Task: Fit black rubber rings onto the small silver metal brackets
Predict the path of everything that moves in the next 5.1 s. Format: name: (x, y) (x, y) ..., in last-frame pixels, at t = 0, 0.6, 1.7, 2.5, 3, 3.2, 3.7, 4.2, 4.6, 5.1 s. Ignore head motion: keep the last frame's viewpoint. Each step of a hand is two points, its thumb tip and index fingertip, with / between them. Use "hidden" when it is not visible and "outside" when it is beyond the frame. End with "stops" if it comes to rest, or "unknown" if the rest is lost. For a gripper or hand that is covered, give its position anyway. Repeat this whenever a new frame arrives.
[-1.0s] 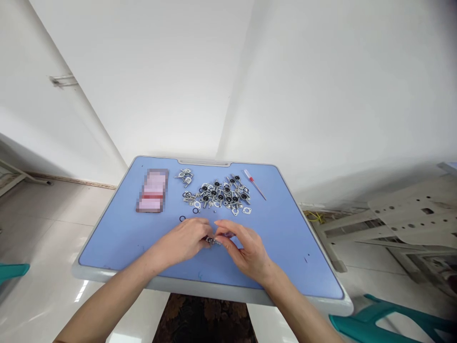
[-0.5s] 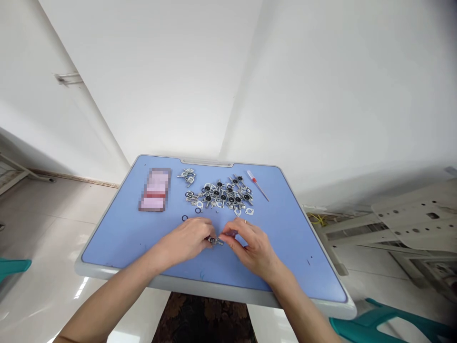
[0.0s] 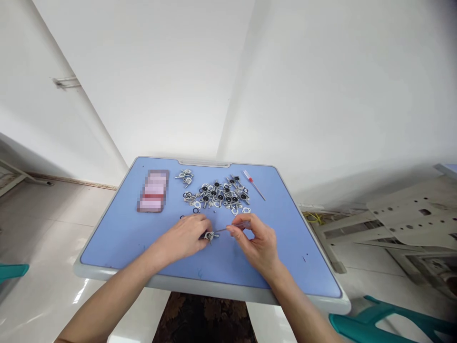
small silver metal bracket with black ring: (210, 235) (209, 235) (210, 234) (209, 234) (208, 228) (207, 225) (208, 223) stops
small red-handled screwdriver: (233, 227) (229, 231) (221, 235) (221, 235) (236, 225) (239, 224) (228, 215) stops
left hand: (207, 237)/(209, 236) (210, 240)/(206, 235) (207, 234)/(209, 235) (207, 236)/(211, 233) (203, 226)/(211, 228) (203, 224)/(209, 224) (203, 222)/(209, 223) (204, 222)/(211, 223) (205, 220)/(212, 220) (205, 221)/(209, 219)
right hand: (228, 225)/(232, 227) (225, 223)/(230, 227) (218, 236)/(220, 239) (218, 235)/(219, 236) (230, 215)/(225, 212) (235, 209)/(231, 208) (231, 210)/(226, 205) (222, 215)/(218, 212) (225, 212)/(222, 210) (228, 210)/(226, 207)

